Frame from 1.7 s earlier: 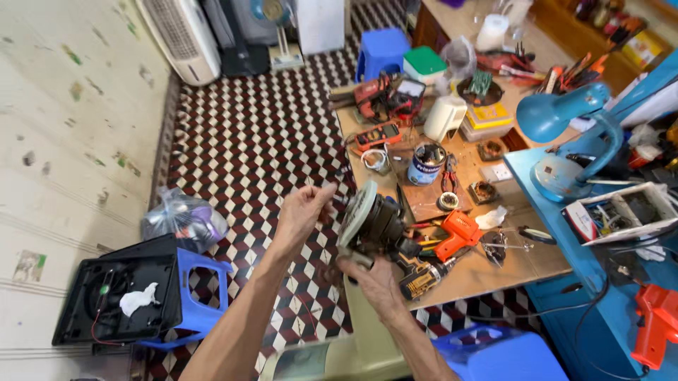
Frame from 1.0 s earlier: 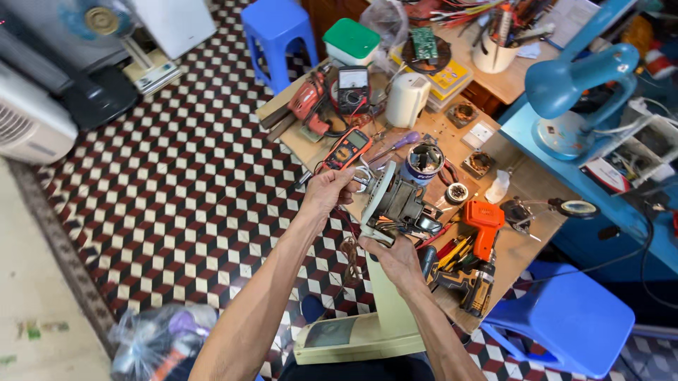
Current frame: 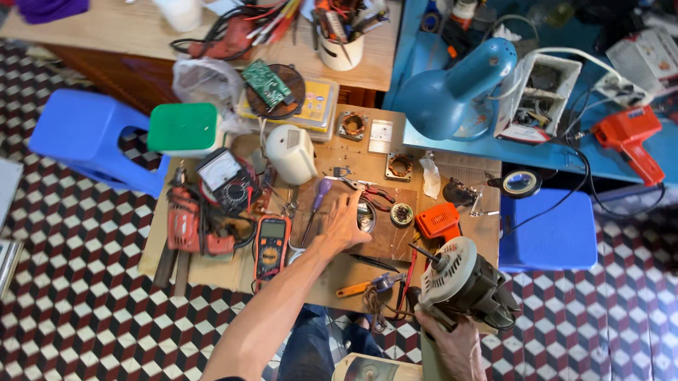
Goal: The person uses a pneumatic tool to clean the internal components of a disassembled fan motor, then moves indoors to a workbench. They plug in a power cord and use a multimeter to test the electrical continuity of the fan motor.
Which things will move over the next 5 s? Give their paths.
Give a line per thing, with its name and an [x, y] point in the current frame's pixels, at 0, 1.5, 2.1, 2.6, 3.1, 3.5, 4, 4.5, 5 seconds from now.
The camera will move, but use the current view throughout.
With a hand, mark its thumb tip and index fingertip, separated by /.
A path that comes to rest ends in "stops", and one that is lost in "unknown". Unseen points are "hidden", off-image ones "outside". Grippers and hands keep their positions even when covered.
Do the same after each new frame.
cream fan stand with exposed motor: [440, 333] [412, 291] [418, 293] [411, 272] [396, 258] [395, 245] [405, 236] [415, 249] [421, 243]
open blue tin can of parts: [361, 217] [368, 164] [381, 161] [377, 155] stops
left hand: [368, 240]/[359, 188] [370, 179]/[368, 135] [379, 181]/[388, 129] [339, 223]/[338, 215] [316, 230]/[312, 232] [319, 234]/[315, 236] [320, 226]/[317, 226] [331, 229]/[324, 229] [368, 316]/[367, 294]
right hand: [422, 317]/[431, 307] [400, 258]/[412, 267] [401, 254]/[410, 259] [377, 261]/[388, 260] [363, 262]/[380, 262] [366, 255]/[376, 252] [429, 222]/[442, 212] [483, 362]/[466, 349] [451, 344]/[423, 339]

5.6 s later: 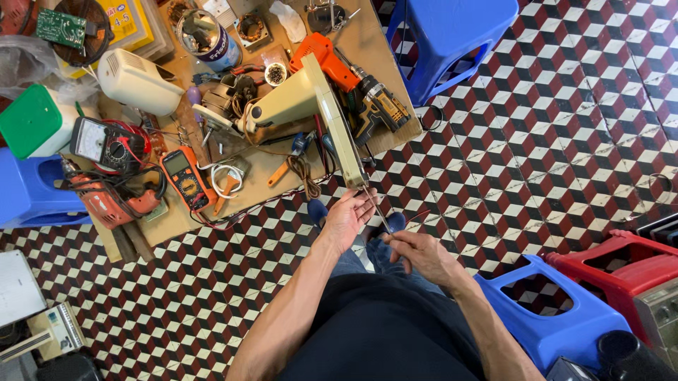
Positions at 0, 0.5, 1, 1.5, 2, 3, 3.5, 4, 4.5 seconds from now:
cream fan stand with exposed motor: [284, 104] [284, 104] [297, 119] [301, 114] [297, 106] stops
brown power cord with cream plug: [303, 175] [303, 175] [303, 175] [297, 182] [367, 108] [467, 69] outside outside outside
left hand: [361, 198]/[366, 185] [335, 210]/[335, 204] [273, 164]/[262, 165] [269, 142]/[283, 151] [271, 97]/[323, 96] [462, 100]/[456, 81] outside outside outside
right hand: [396, 244]/[387, 243] [383, 173]/[384, 172] [344, 141]/[357, 129] [320, 145]/[329, 123] [344, 51]/[311, 79] [519, 65]/[507, 61] outside outside outside

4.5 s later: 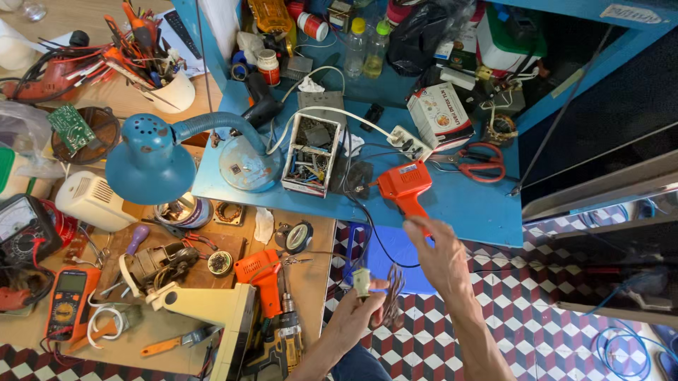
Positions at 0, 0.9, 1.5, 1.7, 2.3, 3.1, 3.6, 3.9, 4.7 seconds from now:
brown power cord with cream plug: [386, 293] [352, 315] [338, 314] [340, 314] [342, 317] [340, 328] [324, 353] [298, 350] [310, 326]
red-orange soldering gun with black cord: [405, 188] [498, 202] [485, 210] stops
white power strip: [409, 145] [409, 145] [402, 155] [401, 162] stops
left hand: [384, 297]/[389, 287] [361, 301]/[371, 321] [349, 302]/[365, 313] [353, 299]/[369, 311] [350, 300]/[368, 310] [348, 308]/[365, 316] [322, 303]/[340, 312] [317, 313]/[333, 325] [342, 290]/[350, 306]
right hand: [409, 229]/[414, 218] [470, 214]/[500, 206] [407, 153]/[407, 141] [411, 157]/[407, 150] [406, 155]/[415, 151] [416, 171]/[397, 135] [356, 254]/[372, 251] [354, 246]/[357, 241] [429, 174]/[427, 175]

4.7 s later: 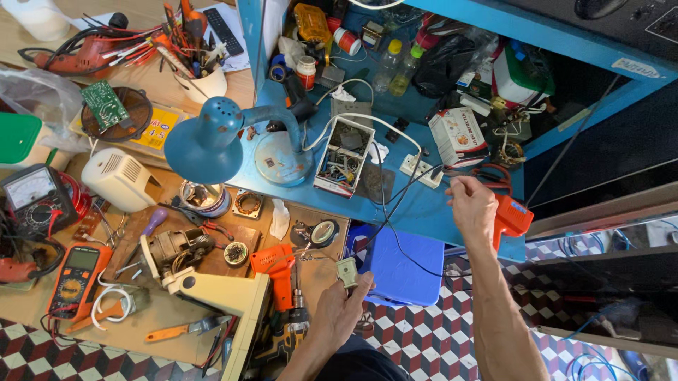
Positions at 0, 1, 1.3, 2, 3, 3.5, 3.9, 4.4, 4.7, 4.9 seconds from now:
brown power cord with cream plug: [354, 294] [417, 208] [457, 194] [438, 226] [442, 221] [450, 231] [433, 237] stops
left hand: [368, 274]/[369, 293] [430, 215]/[428, 214] [447, 235]/[432, 201] [421, 270]/[402, 246] [433, 249]/[417, 224] [424, 257]/[407, 234] [291, 322]/[299, 307] [191, 378]/[207, 367] outside/[193, 368] outside/[210, 375]
right hand: [456, 178]/[451, 180] [422, 203]/[418, 197] [479, 144]/[476, 141] [430, 166]/[433, 155] [428, 169]/[432, 162] [429, 175]/[439, 174] unknown

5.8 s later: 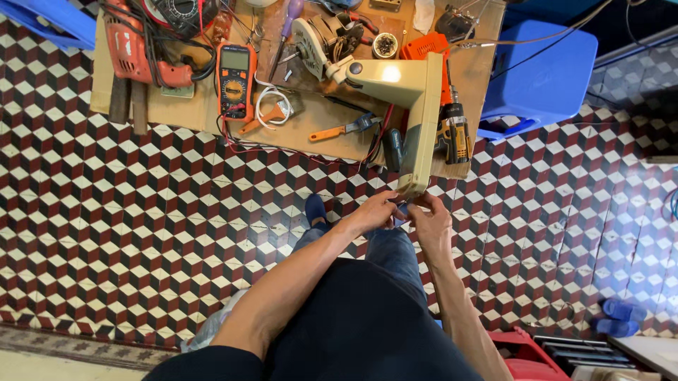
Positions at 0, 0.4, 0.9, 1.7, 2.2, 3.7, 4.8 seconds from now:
left hand: [394, 208]/[401, 197] [393, 194]/[395, 206] [386, 183]/[393, 199] [400, 182]/[399, 191] [394, 179]/[398, 187] [392, 202]/[393, 206] [382, 232]/[382, 230]
right hand: [416, 207]/[418, 197] [409, 208]/[410, 207] [400, 211]/[392, 205] [398, 229]/[389, 222] [402, 225]/[392, 217] [405, 266]/[386, 257] [412, 209]/[405, 209]

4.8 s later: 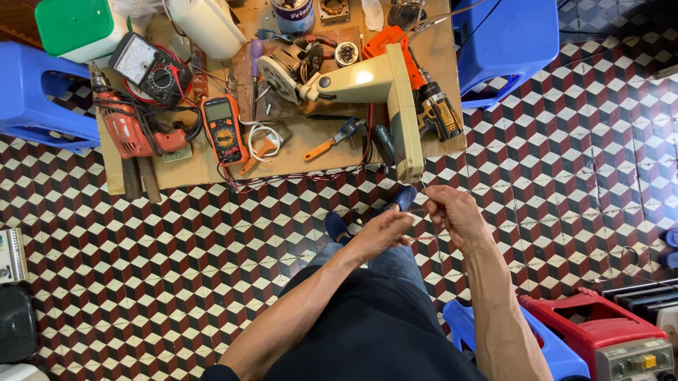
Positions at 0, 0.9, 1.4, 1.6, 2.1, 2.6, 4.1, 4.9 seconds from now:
cream fan stand with exposed motor: [355, 81] [355, 81] [355, 81] [355, 81] [355, 81] [355, 81] [355, 81] [336, 88]
left hand: [409, 221]/[409, 220] [420, 172]/[416, 185] [420, 172]/[414, 186] [421, 173]/[415, 187] [421, 174]/[415, 185] [422, 172]/[416, 187] [276, 153]/[277, 153] [261, 117]/[259, 117]
right hand: [429, 189]/[423, 192] [421, 199]/[416, 195] [430, 214]/[421, 211] [432, 212]/[424, 209] [428, 209]/[422, 204] [431, 217]/[422, 213] [407, 183]/[401, 196] [408, 182]/[398, 200]

